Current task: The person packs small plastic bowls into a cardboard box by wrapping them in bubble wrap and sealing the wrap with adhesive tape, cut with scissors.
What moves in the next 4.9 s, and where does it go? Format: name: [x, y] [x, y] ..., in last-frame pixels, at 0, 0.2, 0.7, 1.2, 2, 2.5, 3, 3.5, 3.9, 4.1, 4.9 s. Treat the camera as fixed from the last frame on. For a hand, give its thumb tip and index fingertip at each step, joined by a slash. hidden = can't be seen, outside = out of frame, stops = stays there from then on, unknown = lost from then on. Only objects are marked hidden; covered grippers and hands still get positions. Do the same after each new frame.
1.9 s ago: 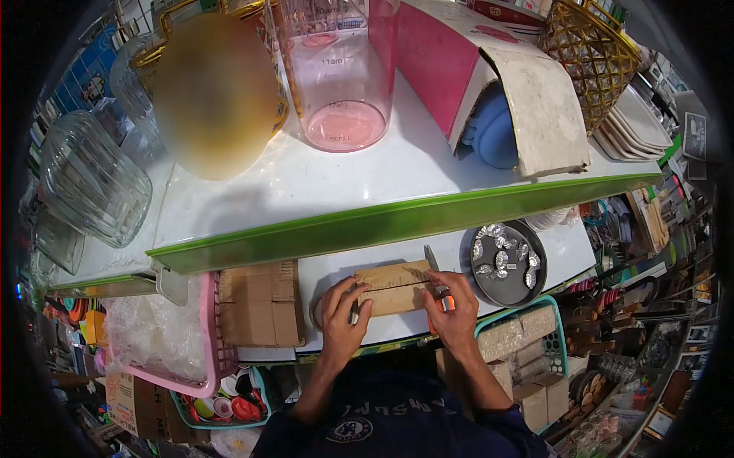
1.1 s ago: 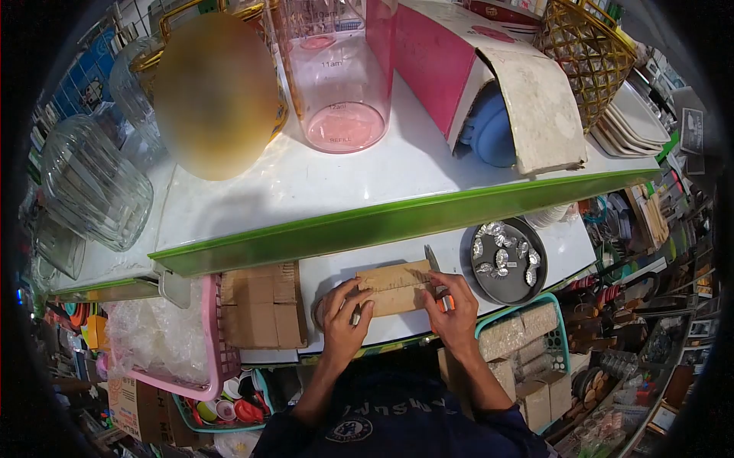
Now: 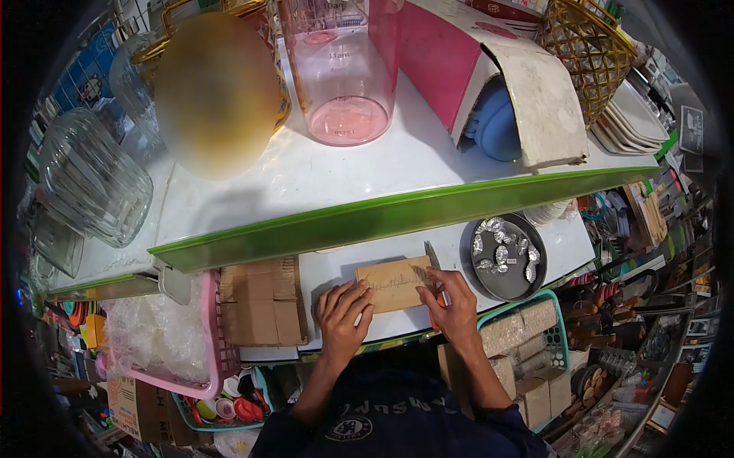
right hand: [422, 292]/[431, 270] [422, 292]/[431, 270] [421, 286]/[427, 270] [378, 281]/[379, 276] [376, 285]/[377, 283] [374, 286]/[377, 282] [373, 286]/[375, 281] [370, 281]/[378, 260] [370, 282]/[374, 256] stops

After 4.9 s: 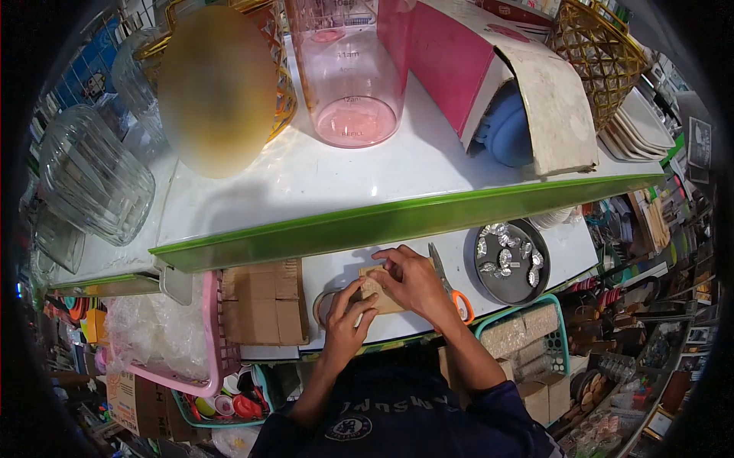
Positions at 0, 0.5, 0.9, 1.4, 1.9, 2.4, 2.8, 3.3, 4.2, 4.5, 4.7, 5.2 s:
small brown cardboard box: [390, 289] [390, 289] [390, 289] [390, 290] [390, 291] [390, 291] [390, 290] [390, 289] [398, 292] [390, 301] [390, 309] [374, 323]
left hand: [375, 311]/[374, 299] [374, 310]/[374, 296] [374, 311]/[375, 299] [374, 311]/[377, 298] [373, 310]/[375, 299] [374, 311]/[376, 298] [373, 310]/[377, 300] [374, 310]/[374, 296] [377, 318]/[371, 303] [397, 355]/[386, 339] [402, 359]/[389, 342] [366, 363]/[360, 345]
right hand: [372, 281]/[378, 255] [374, 280]/[377, 260] [371, 283]/[377, 259] [372, 283]/[376, 261] [374, 278]/[378, 260] [376, 279]/[378, 262] [373, 283]/[377, 263] [371, 282]/[378, 261] [365, 293]/[360, 280] [365, 283]/[364, 272] [370, 284]/[369, 274] [355, 294]/[361, 288]

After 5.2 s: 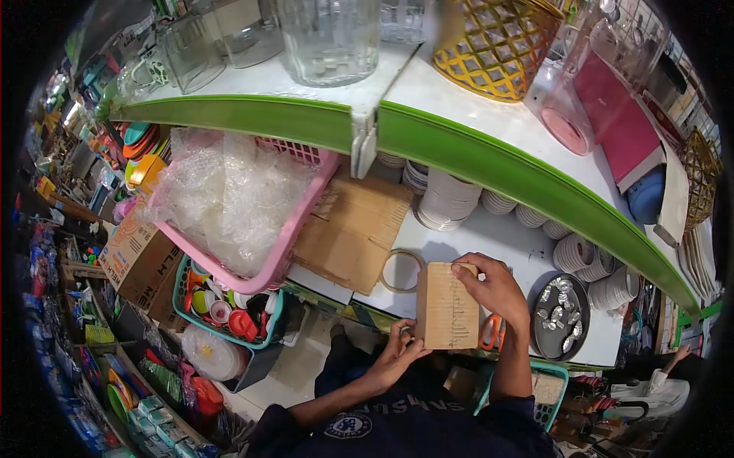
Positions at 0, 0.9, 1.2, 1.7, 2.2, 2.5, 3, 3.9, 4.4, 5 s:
small brown cardboard box: [448, 306] [292, 316] [292, 317] [331, 311] [406, 306] [439, 310] [454, 323] [436, 323] stops
left hand: [416, 339]/[416, 321] [274, 347]/[270, 306] [275, 344]/[272, 307] [320, 348]/[301, 296] [387, 334]/[375, 286] [418, 335]/[413, 287] [426, 306]/[425, 266] [405, 321]/[424, 270] [400, 343]/[407, 274] [404, 331]/[407, 265]
right hand: [455, 270]/[456, 268] [301, 284]/[317, 263] [298, 287]/[315, 269] [355, 289]/[367, 269] [437, 296]/[444, 273] [469, 310]/[477, 280] [461, 362]/[484, 335] [447, 370]/[460, 381] [456, 358]/[476, 370] [449, 358]/[450, 361]

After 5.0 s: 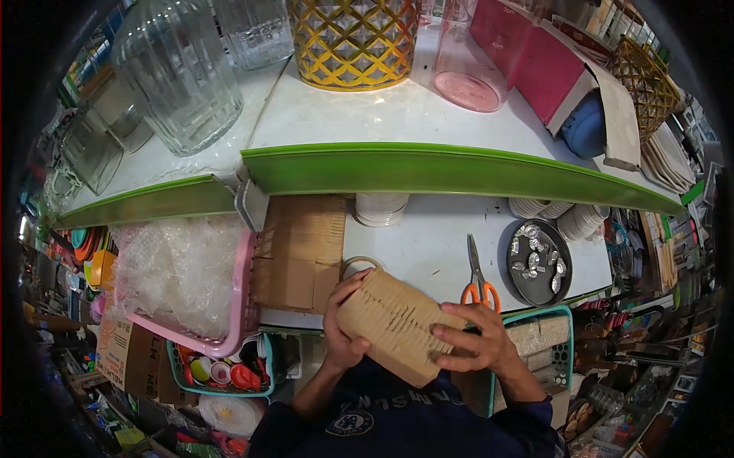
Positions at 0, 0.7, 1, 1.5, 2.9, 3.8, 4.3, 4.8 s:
small brown cardboard box: [400, 326] [337, 327] [274, 339] [231, 306] [225, 282] [198, 259] [191, 260] [318, 276]
clear bubble wrap sheet: [180, 273] [180, 273] [180, 273] [180, 273] [159, 264] [113, 290] [101, 305] [182, 324]
left hand: [373, 346]/[356, 279] [321, 360]/[284, 298] [267, 369]/[218, 299] [187, 298]/[182, 267] [190, 260]/[184, 256] [98, 314]/[96, 285] [102, 334]/[88, 312] [181, 354]/[200, 317]
right hand: [433, 351]/[429, 359] [367, 356]/[372, 272] [305, 370]/[311, 262] [244, 319]/[250, 243] [232, 288]/[245, 231] [210, 259]/[215, 243] [213, 266]/[209, 245] [363, 301]/[323, 266]

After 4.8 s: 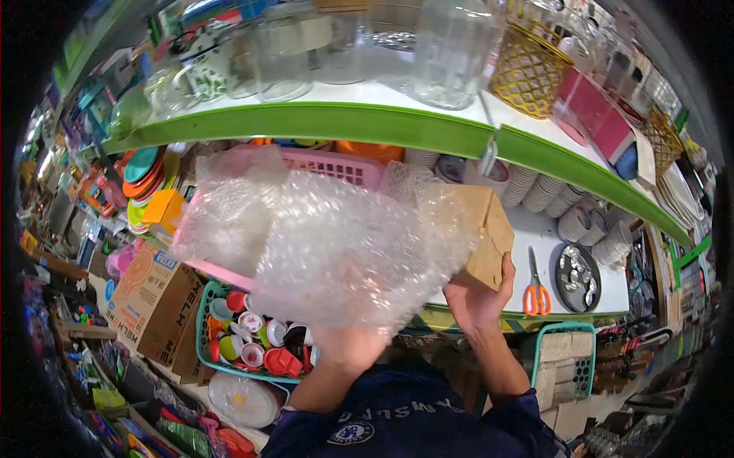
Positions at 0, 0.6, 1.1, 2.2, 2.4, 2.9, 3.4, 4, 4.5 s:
small brown cardboard box: [470, 235] [557, 265] [561, 267] [557, 228] [556, 229] [548, 234] [538, 229] [551, 242] [552, 256]
clear bubble wrap sheet: [356, 252] [498, 287] [492, 270] [527, 270] [521, 267] [514, 257] [508, 259] [509, 253] [510, 248]
left hand: [333, 288]/[366, 253] [483, 273]/[507, 272] [488, 268]/[514, 271] [518, 303]/[516, 286] [515, 292]/[512, 291] [493, 277]/[486, 250] [503, 303]/[511, 280] unknown
right hand: [509, 253]/[471, 229] [586, 288]/[560, 261] [589, 287]/[564, 263] [583, 229]/[578, 216] [580, 229]/[582, 215] [581, 230]/[569, 215] [565, 223]/[562, 210] [577, 254]/[561, 241] [574, 266]/[562, 256]

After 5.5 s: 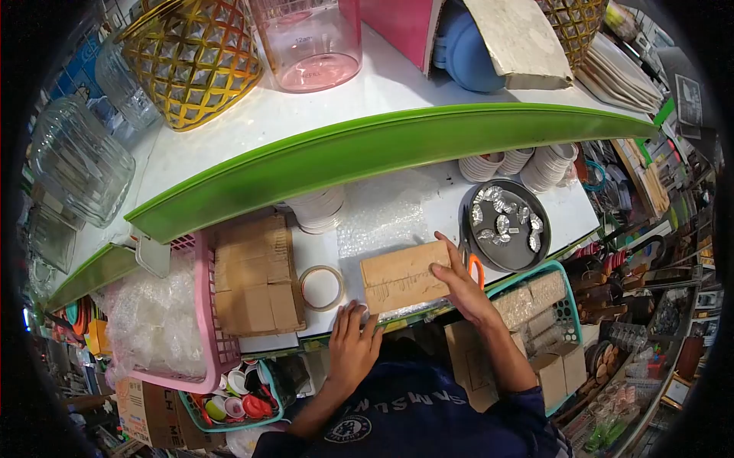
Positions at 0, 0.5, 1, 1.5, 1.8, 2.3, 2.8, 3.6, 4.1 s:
small brown cardboard box: [405, 277] [391, 289] stops
left hand: [380, 330]/[374, 312] [371, 332]/[352, 311] [374, 330]/[353, 302] [398, 312]/[400, 298] [398, 311]/[401, 298] [397, 311]/[400, 298] [397, 311]/[400, 297] [390, 319]/[388, 300] [384, 327]/[375, 298]
right hand: [438, 260]/[438, 236] [416, 276]/[422, 252] [417, 280]/[433, 260] [431, 216]/[440, 189] [423, 166]/[418, 162] [439, 149]/[445, 138] [432, 156]/[437, 138] [421, 318]/[411, 271] [424, 310]/[414, 276]

